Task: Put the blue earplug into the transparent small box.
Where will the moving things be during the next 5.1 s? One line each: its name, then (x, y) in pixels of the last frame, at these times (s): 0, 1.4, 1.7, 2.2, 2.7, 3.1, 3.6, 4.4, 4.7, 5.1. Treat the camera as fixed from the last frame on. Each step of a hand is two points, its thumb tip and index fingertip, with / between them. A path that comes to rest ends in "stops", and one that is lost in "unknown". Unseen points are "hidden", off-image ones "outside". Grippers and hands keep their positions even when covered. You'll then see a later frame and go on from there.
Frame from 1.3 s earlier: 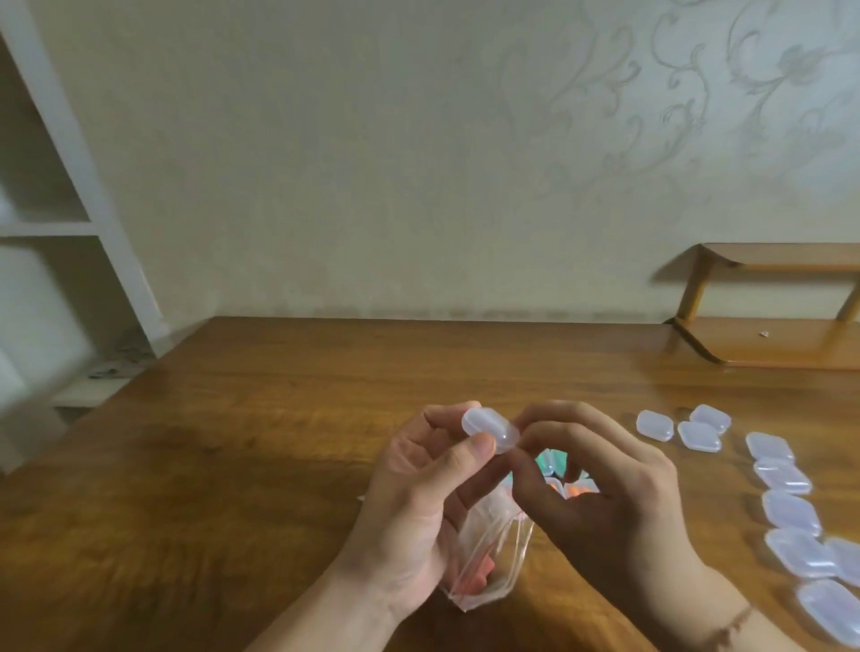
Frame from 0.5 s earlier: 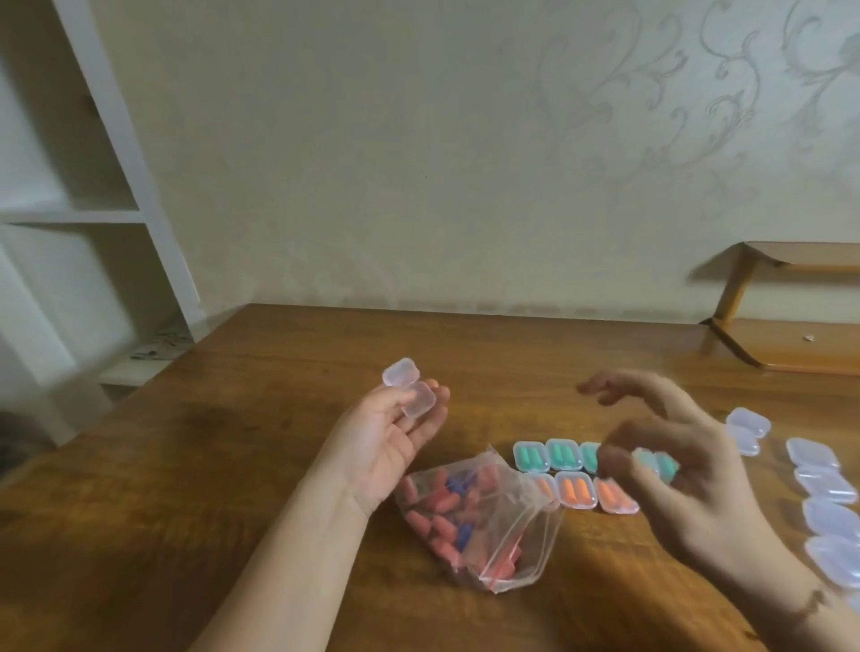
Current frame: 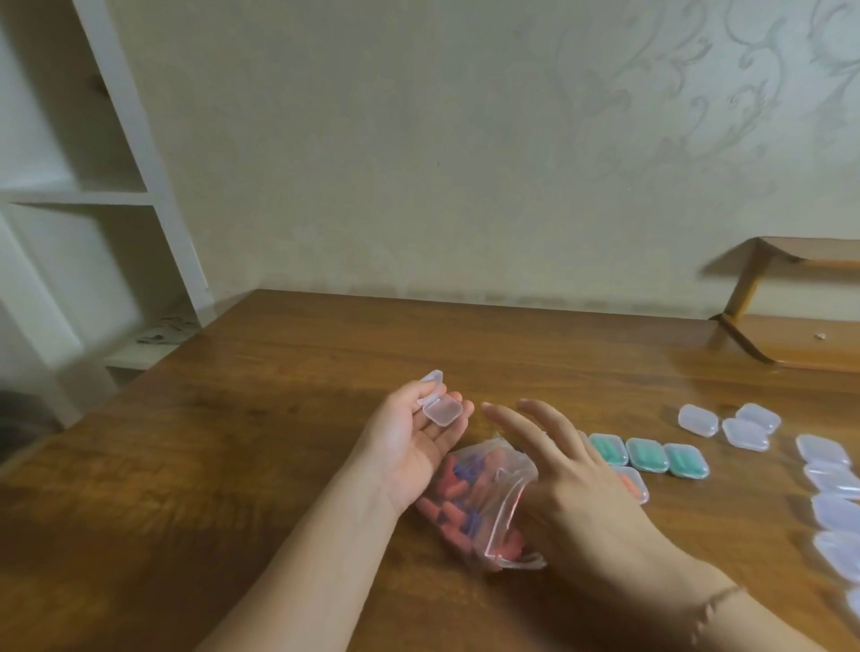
small transparent box: (439, 403) (506, 420) (509, 422) (456, 394) (448, 403) (451, 404) (445, 402) (496, 407) (511, 418) (510, 422)
blue earplug: hidden (514, 421) (508, 424) (453, 404) (456, 406) (460, 408) (447, 412) (492, 421) (509, 432) (508, 433)
blue earplug: hidden hidden hidden hidden hidden hidden hidden (542, 401) (529, 414) (517, 427)
left hand: (445, 387)/(448, 381) (512, 398)/(533, 396) (506, 397)/(536, 402) (447, 367)/(468, 376) (440, 379)/(456, 390) (439, 379)/(459, 394) (429, 379)/(460, 393) (478, 379)/(510, 391) (494, 388)/(530, 396) (513, 418)/(530, 396)
right hand: (508, 516)/(529, 540) (514, 432)/(507, 414) (505, 437)/(501, 417) (557, 507)/(552, 522) (518, 522)/(512, 509) (498, 475)/(478, 447) (481, 507)/(480, 479) (544, 425)/(549, 413) (531, 432)/(529, 418) (555, 405)/(547, 405)

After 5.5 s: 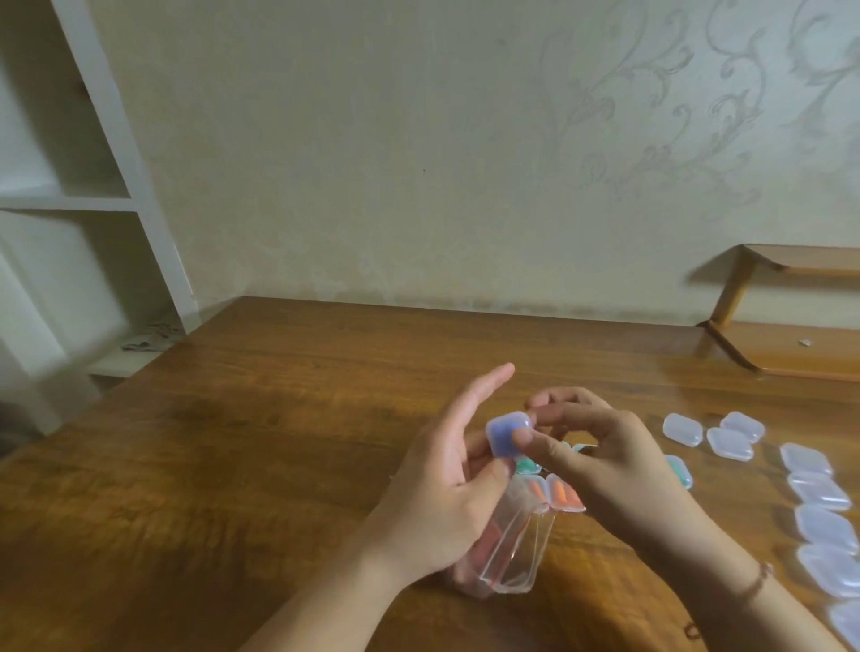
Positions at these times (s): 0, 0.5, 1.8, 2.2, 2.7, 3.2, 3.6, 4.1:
small transparent box: (509, 434) (539, 414) hidden (647, 496) stops
small transparent box: (822, 526) (822, 526) (822, 526) (822, 526) (844, 488) (637, 401) (470, 385) (480, 393)
left hand: (517, 455)/(520, 367) (538, 444)/(537, 389) (735, 511)/(734, 475) (804, 517)/(829, 491) (841, 504)/(853, 443) (632, 384)/(666, 387) (461, 375)/(494, 366) (470, 395)/(498, 370)
right hand: (520, 433)/(515, 434) (557, 414)/(541, 407) (740, 469)/(734, 462) outside (851, 497)/outside (659, 418)/(682, 412) (489, 396)/(499, 395) (498, 374)/(497, 380)

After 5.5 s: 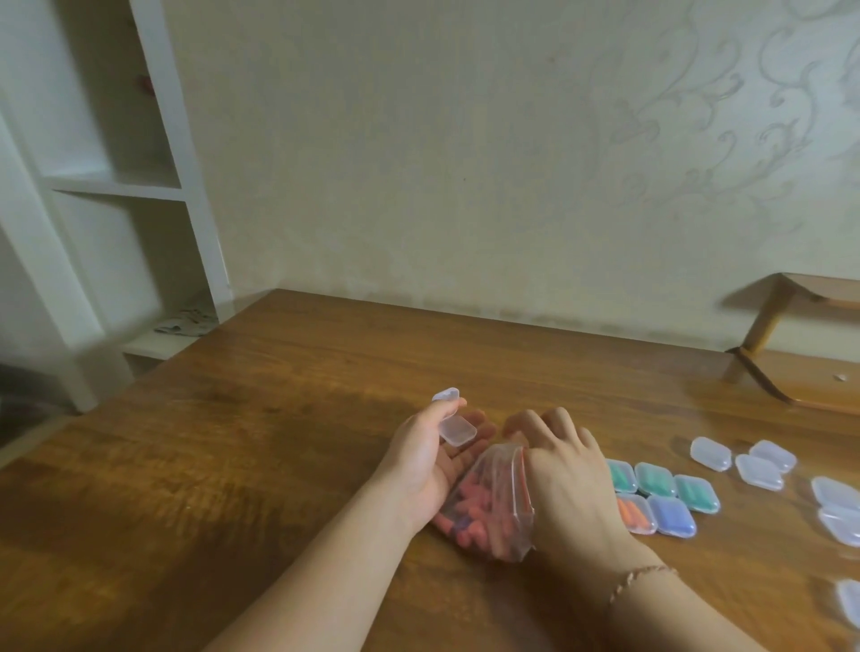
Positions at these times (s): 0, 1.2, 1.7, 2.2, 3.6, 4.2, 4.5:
small transparent box: (454, 421) (458, 394) (450, 414) (450, 418) (543, 455) (546, 468) (543, 469)
purple earplug: hidden hidden (450, 428) (452, 432) (538, 470) (537, 480) (533, 481)
purple earplug: hidden hidden (463, 525) hidden (559, 449) (551, 475) (550, 477)
left hand: (466, 402)/(469, 401) (461, 385)/(482, 388) (439, 380)/(472, 391) (434, 383)/(474, 396) (549, 418)/(576, 436) (549, 434)/(586, 442) (536, 422)/(579, 440)
right hand: (516, 509)/(505, 481) (452, 416)/(467, 424) (534, 534)/(529, 542) (482, 567)/(483, 526) (563, 470)/(557, 449) (556, 491)/(543, 466) (552, 490)/(549, 482)

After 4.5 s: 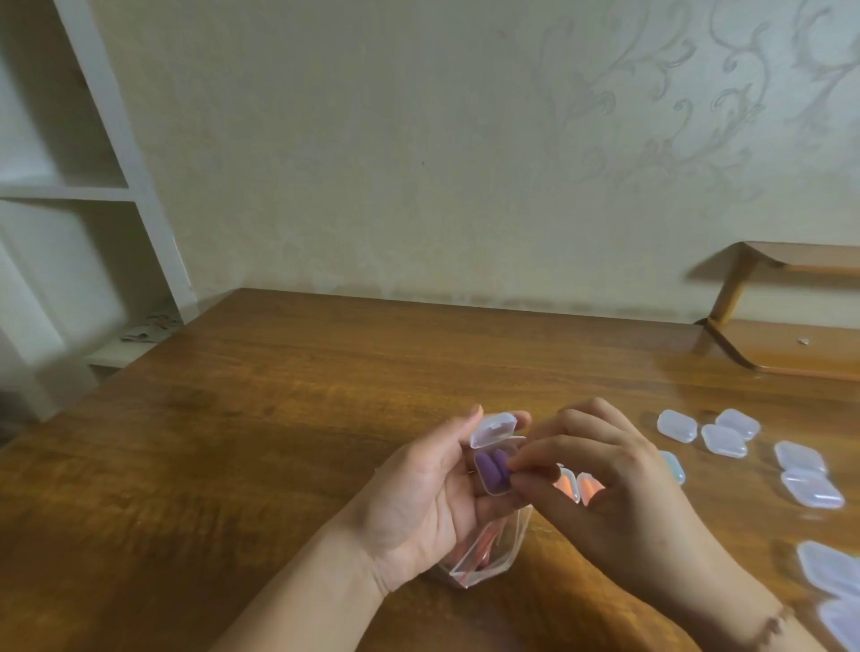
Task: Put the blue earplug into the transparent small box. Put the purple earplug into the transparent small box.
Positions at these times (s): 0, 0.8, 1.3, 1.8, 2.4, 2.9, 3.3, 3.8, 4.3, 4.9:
small transparent box: (496, 456) (529, 442) (611, 431) (690, 486) (680, 500) stops
small transparent box: (829, 569) (829, 569) (829, 569) (829, 569) (829, 569) (835, 543) (751, 451) (670, 448) (602, 414) (609, 439)
left hand: (487, 408)/(536, 423) (531, 464)/(536, 392) (616, 461)/(619, 410) (712, 489)/(707, 445) (763, 519)/(757, 471) (843, 552)/outside (765, 470)/(739, 401) (737, 475)/(685, 416) (621, 437)/(630, 425) (673, 508)/(615, 442)
right hand: (506, 477)/(503, 469) (533, 451)/(541, 429) (630, 435)/(629, 416) (726, 488)/(704, 475) (825, 447)/(805, 425) outside (777, 468)/(764, 430) (653, 468)/(660, 420) (635, 440)/(632, 406) (635, 453)/(640, 470)

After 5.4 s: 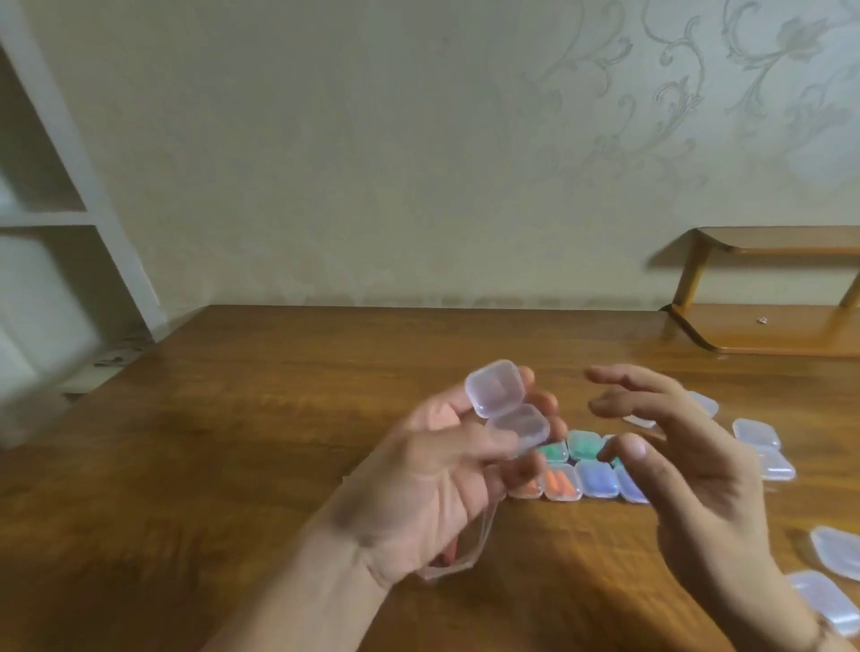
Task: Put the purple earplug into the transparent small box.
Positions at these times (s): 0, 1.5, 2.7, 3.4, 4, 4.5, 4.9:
small transparent box: (507, 409) (385, 434) (382, 428) (382, 436) (414, 447) (419, 448) (501, 590)
pink earplug: hidden hidden (386, 447) (380, 453) (412, 463) (412, 464) (490, 612)
left hand: (531, 450)/(546, 388) (387, 390)/(416, 399) (390, 400)/(405, 385) (378, 398)/(407, 395) (408, 403)/(442, 407) (405, 397)/(454, 406) (487, 520)/(543, 527)
right hand: (623, 428)/(592, 422) (470, 450)/(438, 430) (488, 494)/(489, 508) (433, 516)/(443, 514) (486, 433)/(480, 431) (484, 435)/(479, 442) outside

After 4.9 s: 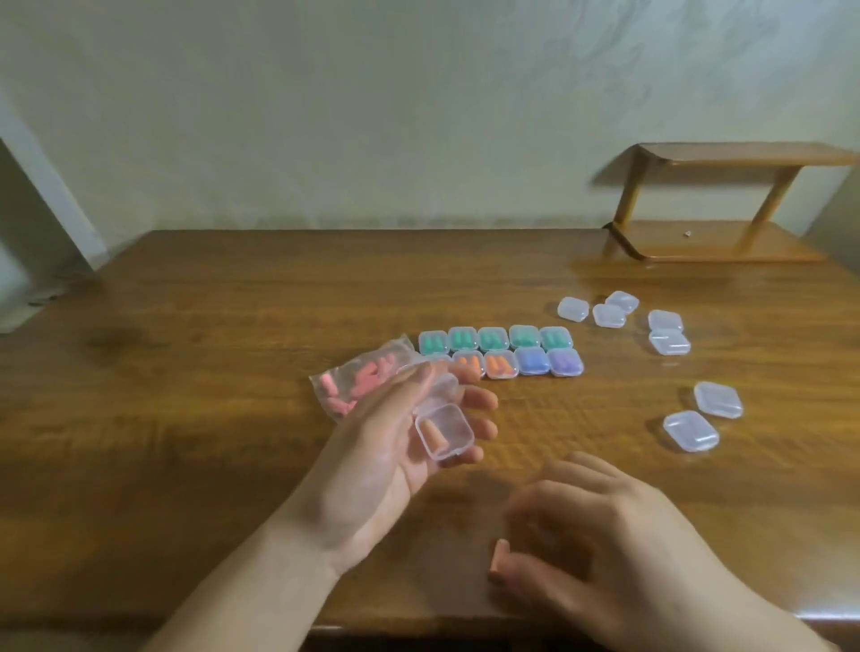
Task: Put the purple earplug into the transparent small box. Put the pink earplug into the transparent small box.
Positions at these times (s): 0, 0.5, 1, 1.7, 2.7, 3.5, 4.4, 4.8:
small transparent box: (442, 421) (478, 453) (501, 461) (523, 381) (437, 391) (433, 397) stops
small transparent box: (691, 430) (691, 430) (691, 430) (691, 430) (691, 430) (689, 429) (348, 267) (350, 313)
pink earplug: (433, 436) (475, 471) (500, 471) hidden hidden hidden hidden hidden
pink earplug: (499, 559) (495, 467) (512, 467) hidden hidden hidden hidden hidden
left hand: (429, 366)/(477, 375) (468, 397)/(513, 400) (528, 453)/(533, 394) (507, 407)/(514, 325) (423, 418)/(445, 374) (669, 423)/(680, 401) (311, 227)/(370, 254) (337, 291)/(371, 312)
right hand: (496, 581)/(504, 535) (515, 502)/(509, 457) (552, 457)/(537, 431) (526, 374)/(530, 369) (422, 384)/(438, 389) (670, 433)/(695, 407) (359, 270)/(368, 267) (351, 316)/(366, 313)

